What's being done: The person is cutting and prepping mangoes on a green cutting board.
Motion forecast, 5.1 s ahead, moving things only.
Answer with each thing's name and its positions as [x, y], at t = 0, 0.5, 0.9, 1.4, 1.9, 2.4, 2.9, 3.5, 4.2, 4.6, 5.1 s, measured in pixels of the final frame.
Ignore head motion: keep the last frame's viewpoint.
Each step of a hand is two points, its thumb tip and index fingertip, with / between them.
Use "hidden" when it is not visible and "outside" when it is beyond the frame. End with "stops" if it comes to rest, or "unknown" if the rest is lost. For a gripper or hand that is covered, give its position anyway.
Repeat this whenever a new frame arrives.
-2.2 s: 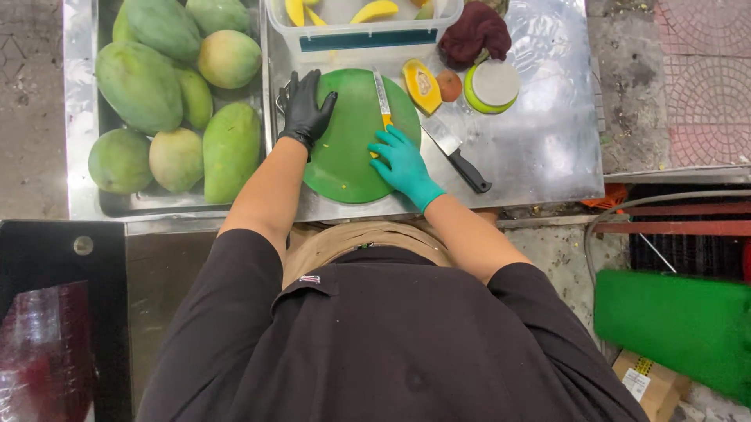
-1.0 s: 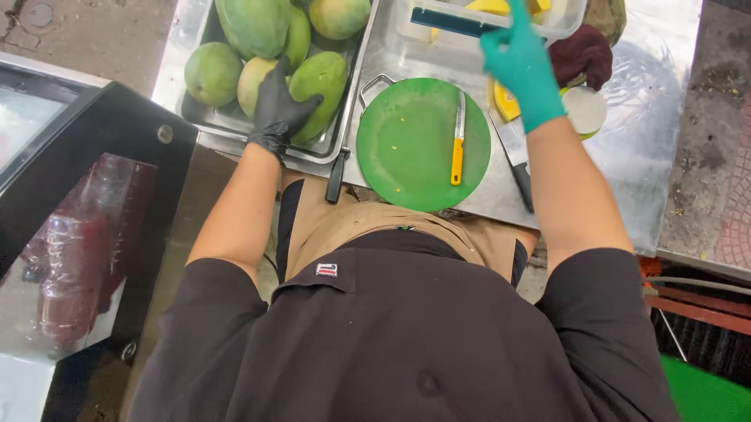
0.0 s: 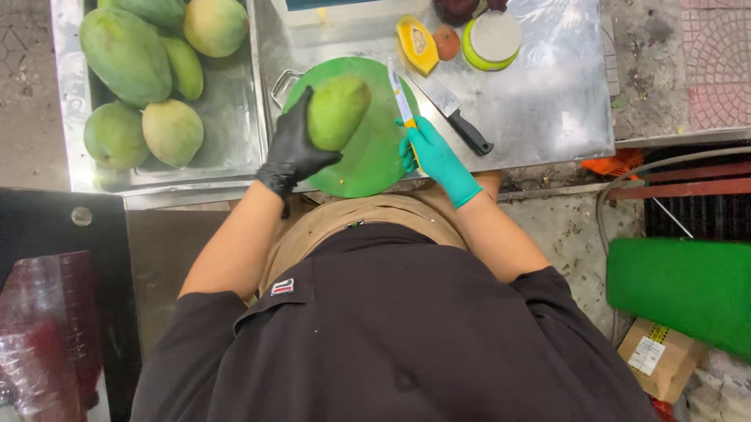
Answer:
long green mango: [334, 114] [355, 118] [361, 119] [360, 123] [352, 118] [339, 125] [331, 128] [357, 119] [336, 109] [335, 96] [341, 100]
small yellow-handled knife: [408, 118] [410, 121] [401, 113] [392, 123] [394, 124] [401, 113] stops
large black-handled knife: [452, 114] [452, 114] [452, 114] [452, 114] [452, 114] [451, 113] [484, 118] [467, 83] [466, 59] [398, 167] [401, 174]
small round mango end piece: hidden hidden hidden hidden [421, 99] [431, 98] [470, 106] [443, 66] [447, 39] [438, 58] [438, 58]
left hand: [337, 155]/[307, 84] [370, 150]/[344, 84] [374, 150]/[349, 90] [374, 149]/[344, 95] [368, 146]/[338, 91] [356, 153]/[363, 105] [345, 122]/[285, 102] [383, 122]/[338, 67] [347, 99]/[338, 80] [300, 58]/[347, 54] [310, 66]/[358, 63]
right hand: [411, 132]/[399, 125] [414, 130]/[418, 125] [403, 134]/[407, 131] [398, 136]/[402, 126] [400, 140]/[402, 135] [440, 127]/[447, 103] [485, 138]/[501, 102] [464, 107]/[486, 76] [465, 85]/[468, 72] [421, 181]/[421, 180] [419, 189]/[433, 182]

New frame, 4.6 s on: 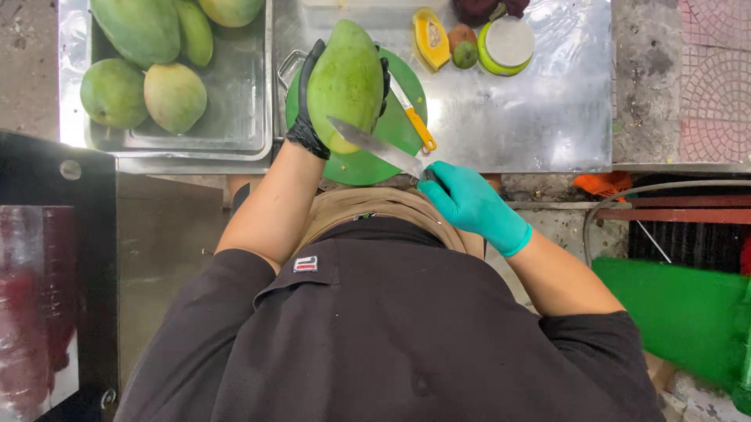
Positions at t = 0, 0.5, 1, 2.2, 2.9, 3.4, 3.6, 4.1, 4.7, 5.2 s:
long green mango: [346, 87] [352, 91] [349, 98] [308, 148] [317, 152] [327, 157] [337, 157] [348, 161] [339, 135] [354, 88]
large black-handled knife: [411, 165] [414, 172] [408, 175] [352, 203] [357, 192] [361, 186] [371, 186] [373, 182] [364, 153] [381, 138]
left hand: [315, 43]/[364, 45] [326, 52]/[375, 55] [325, 57]/[371, 61] [297, 58]/[320, 57] [298, 69]/[311, 63] [311, 76]/[326, 72] [318, 77]/[332, 69] [331, 90]/[341, 86] [330, 92]/[346, 98] [385, 110]/[338, 52]
right hand: [426, 182]/[425, 181] [422, 190]/[437, 185] [414, 188]/[431, 183] [362, 216]/[387, 203] [363, 210]/[387, 198] [367, 202]/[379, 190] [371, 202]/[374, 190] [375, 192]/[372, 189] [373, 162]/[380, 182] [377, 151]/[385, 159]

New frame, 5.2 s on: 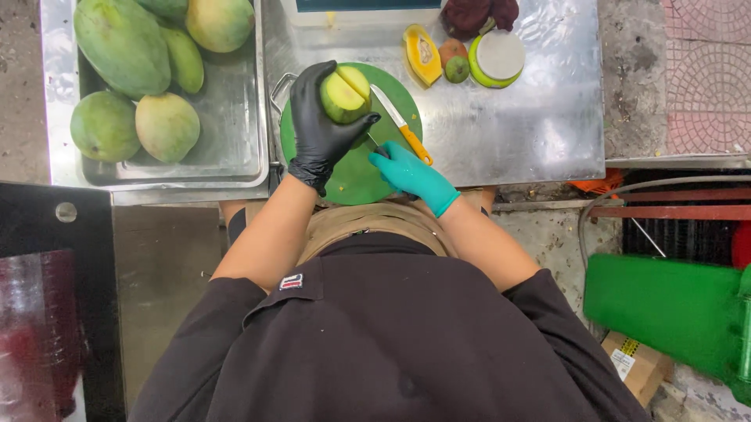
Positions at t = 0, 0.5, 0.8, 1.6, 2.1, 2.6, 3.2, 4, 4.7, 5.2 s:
long green mango: [345, 97] [370, 117] [372, 121] [309, 127] [321, 168] [303, 143] [320, 101] [321, 105] [326, 115] [300, 103]
large black-handled knife: [374, 144] [388, 154] [375, 154] [360, 145] [364, 134] [397, 124] [383, 164] [384, 164] [371, 179] [368, 175]
long pale yellow mango slice: hidden hidden hidden [372, 63] [392, 62] stops
left hand: [377, 118]/[326, 62] [382, 121]/[353, 85] [384, 129]/[363, 92] [316, 126]/[278, 87] [323, 194]/[290, 128] [326, 146]/[301, 94] [274, 69]/[314, 68] [283, 71]/[314, 71] [287, 67]/[329, 69] [266, 76]/[311, 62]
right hand: [371, 157]/[379, 164] [390, 161]/[397, 157] [376, 168]/[376, 162] [363, 157]/[369, 154] [365, 150]/[366, 148] [404, 136]/[390, 151] [398, 182]/[408, 181] [397, 182]/[406, 178] [377, 197]/[394, 190] [373, 191]/[390, 181]

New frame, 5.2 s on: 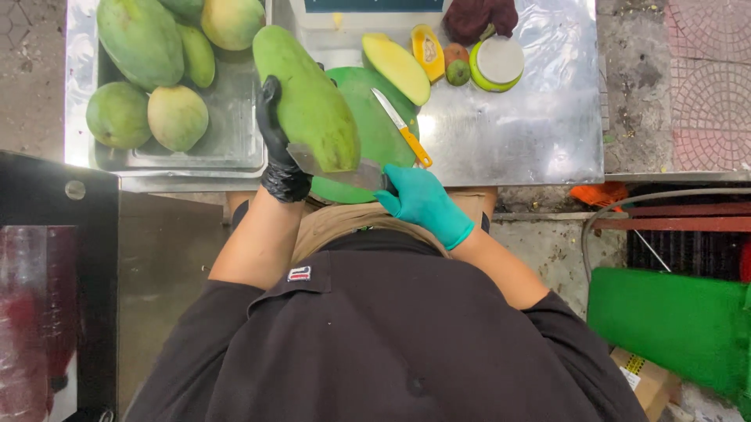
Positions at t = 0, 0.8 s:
long green mango: [309, 103] [298, 150]
large black-handled knife: [371, 177] [349, 208]
left hand: [278, 76]/[320, 65] [261, 74]/[297, 64]
right hand: [374, 192]/[391, 184] [357, 219]/[379, 201]

